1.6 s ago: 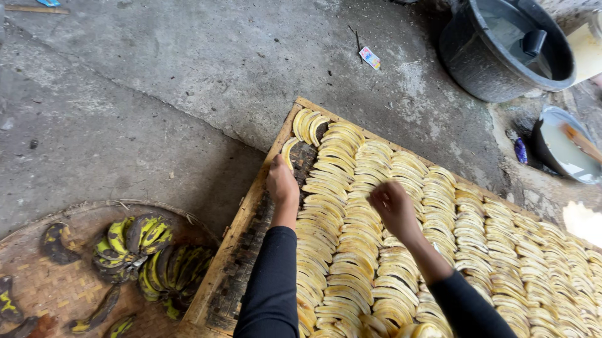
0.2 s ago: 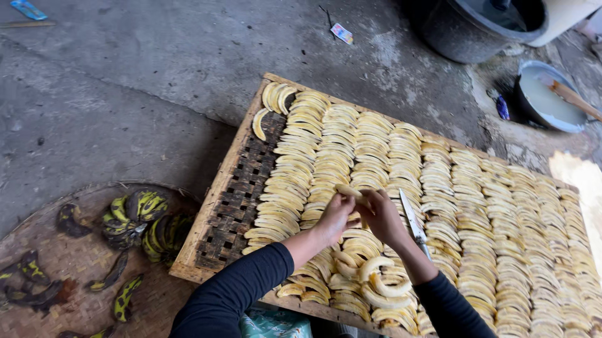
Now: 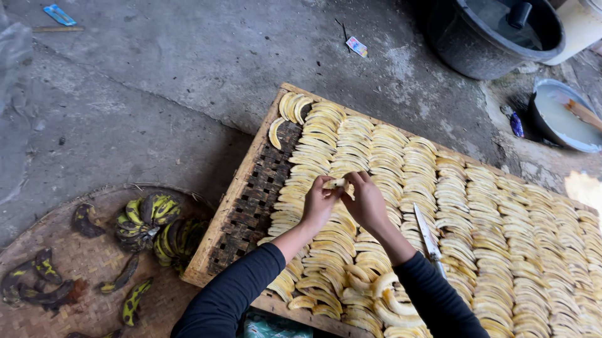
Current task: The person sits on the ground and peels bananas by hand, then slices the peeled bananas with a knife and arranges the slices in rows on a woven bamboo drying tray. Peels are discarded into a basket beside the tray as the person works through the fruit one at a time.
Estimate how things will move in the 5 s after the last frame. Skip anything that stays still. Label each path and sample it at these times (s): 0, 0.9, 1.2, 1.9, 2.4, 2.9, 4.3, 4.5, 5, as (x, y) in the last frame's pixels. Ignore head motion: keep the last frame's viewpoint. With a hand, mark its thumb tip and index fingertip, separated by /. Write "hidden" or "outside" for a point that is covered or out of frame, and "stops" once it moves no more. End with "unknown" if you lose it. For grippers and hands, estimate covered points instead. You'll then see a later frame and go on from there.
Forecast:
curved banana slice: (340, 184) (284, 135) (282, 130) stops
curved banana slice: (335, 182) (254, 152) (258, 154) (270, 147) (291, 129) stops
curved banana slice: hidden hidden hidden hidden hidden hidden (354, 219) (315, 169) (283, 160)
curved banana slice: hidden hidden hidden hidden hidden hidden hidden (314, 204) (206, 164)
left hand: (341, 186)/(335, 180) (243, 134)/(247, 139) (250, 138)/(254, 145) (262, 142)/(263, 141) (286, 143)/(280, 129) (287, 137)/(289, 128) (334, 248)/(319, 217) (316, 223)/(305, 197) (225, 168)/(211, 167)
right hand: (342, 193)/(346, 180) (277, 126)/(276, 112) (275, 127)/(287, 101) (279, 144)/(277, 138) (287, 118)/(292, 106) (316, 118)/(320, 104) (367, 244)/(356, 232) (318, 207)/(314, 189) (272, 147)/(269, 147)

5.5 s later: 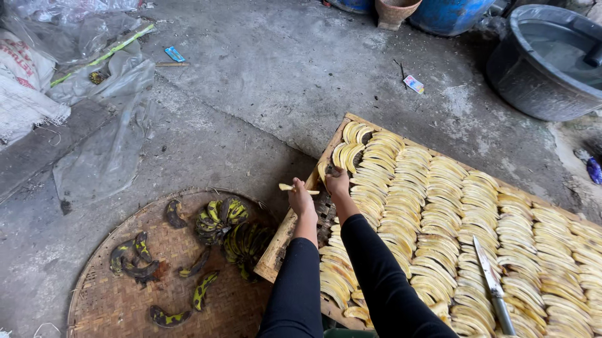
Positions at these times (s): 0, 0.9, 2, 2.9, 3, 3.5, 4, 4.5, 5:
curved banana slice: (294, 189) (310, 182) (329, 171) (329, 173) (326, 178) stops
curved banana slice: hidden hidden hidden hidden hidden (435, 308) (388, 201) (366, 183) (341, 192)
curved banana slice: hidden hidden hidden hidden hidden hidden (411, 196) (325, 192) (312, 184)
left hand: (292, 167)/(298, 172) (314, 171)/(316, 176) (327, 182)/(327, 179) (365, 195)/(344, 172) (381, 199)/(360, 175) (416, 207)/(398, 187) (418, 189)/(414, 196) (334, 175)/(325, 185) (324, 182)/(315, 183)
right hand: (321, 166)/(332, 157) (322, 161)/(320, 168) (339, 160)/(337, 149) (455, 325)/(455, 297) outside/(458, 320) (455, 333)/(462, 319) (398, 205)/(394, 191) (366, 181)/(365, 170) (345, 188)/(338, 178)

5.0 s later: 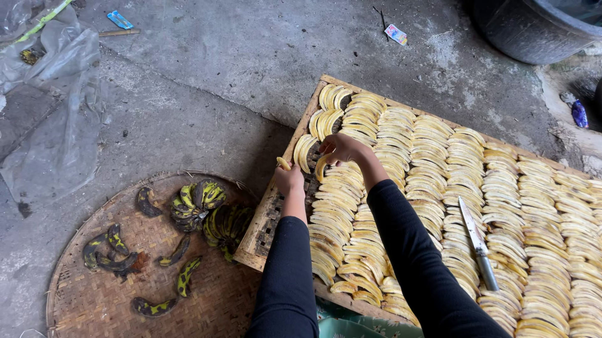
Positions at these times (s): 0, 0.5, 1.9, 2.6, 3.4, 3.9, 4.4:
curved banana slice: (321, 165) (313, 154) stops
curved banana slice: (283, 163) (282, 158) (325, 148) (322, 151) stops
left hand: (297, 158)/(288, 160) (290, 150)/(288, 157) (333, 160)/(323, 149) (324, 167)/(324, 170) (429, 161)/(426, 138) (458, 272)/(459, 258) (377, 205)/(345, 187)
right hand: (320, 164)/(312, 153) (303, 153)/(303, 128) (323, 139)/(316, 132) (335, 140)/(324, 132) (427, 312)/(421, 268) (414, 303)/(417, 293) (370, 237)/(375, 232)

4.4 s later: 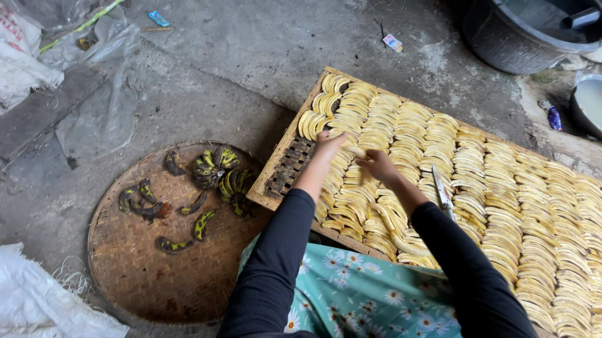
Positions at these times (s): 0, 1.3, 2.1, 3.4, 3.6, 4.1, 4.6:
curved banana slice: (360, 156) (294, 143) (290, 136) (292, 142) stops
curved banana slice: (353, 150) (250, 148) (267, 144) (298, 138) (298, 138) (301, 139) (297, 147)
left hand: (354, 128)/(334, 124) (254, 132)/(257, 137) (270, 130)/(271, 134) (299, 148)/(296, 140) (302, 152)/(292, 129) (304, 147)/(291, 124) (360, 163)/(355, 144)
right hand: (350, 158)/(354, 158) (280, 127)/(290, 134) (284, 131)/(291, 130) (300, 119)/(303, 119) (304, 119)/(304, 119) (327, 113)/(328, 114) (425, 150)/(419, 137)

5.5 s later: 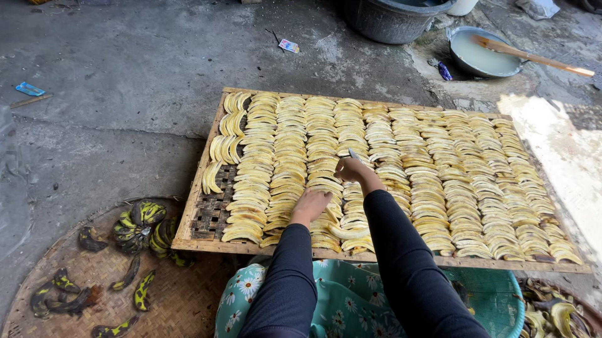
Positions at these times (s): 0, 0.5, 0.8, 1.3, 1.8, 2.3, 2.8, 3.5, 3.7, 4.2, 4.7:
curved banana slice: hidden (279, 165) (231, 169) (168, 192) (181, 179) (167, 169) (181, 171) (207, 168) (210, 165) (209, 171) hidden
curved banana slice: (331, 214) (331, 214) (309, 195) (302, 185) (232, 169) (212, 177) (213, 176) (213, 170) (215, 166) hidden hidden
left hand: (320, 199)/(330, 192) (287, 159)/(284, 159) (236, 156)/(239, 166) (162, 181)/(178, 183) (184, 175)/(182, 181) (165, 156)/(172, 166) (179, 159)/(183, 168) (200, 172)/(202, 172) (200, 170)/(203, 171) (223, 166)/(218, 156) (207, 160)/(203, 152)
right hand: (326, 176)/(330, 170) (290, 170)/(299, 174) (299, 204)/(315, 187) (301, 193)/(302, 182) (233, 166)/(234, 162) (206, 166)/(205, 165) (207, 162)/(205, 160) (206, 157)/(201, 159) (212, 149)/(206, 148) (331, 213)/(333, 197) (349, 240)/(345, 217)

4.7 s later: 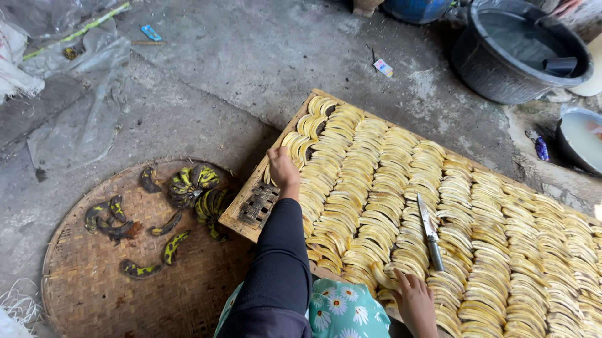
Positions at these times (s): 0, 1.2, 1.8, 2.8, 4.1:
curved banana slice: (384, 278) (310, 155) (275, 167) (282, 173) (285, 179)
curved banana slice: hidden (277, 168) (233, 159) (252, 152) (242, 140)
left hand: (286, 155)/(285, 146) (271, 142)/(277, 141) (222, 138)/(218, 133) (243, 132)/(239, 128) (227, 127)/(231, 120)
right hand: (393, 292)/(398, 267) (304, 153)/(307, 143) (270, 160)/(267, 156) (274, 154)/(275, 150) (286, 167)/(277, 165)

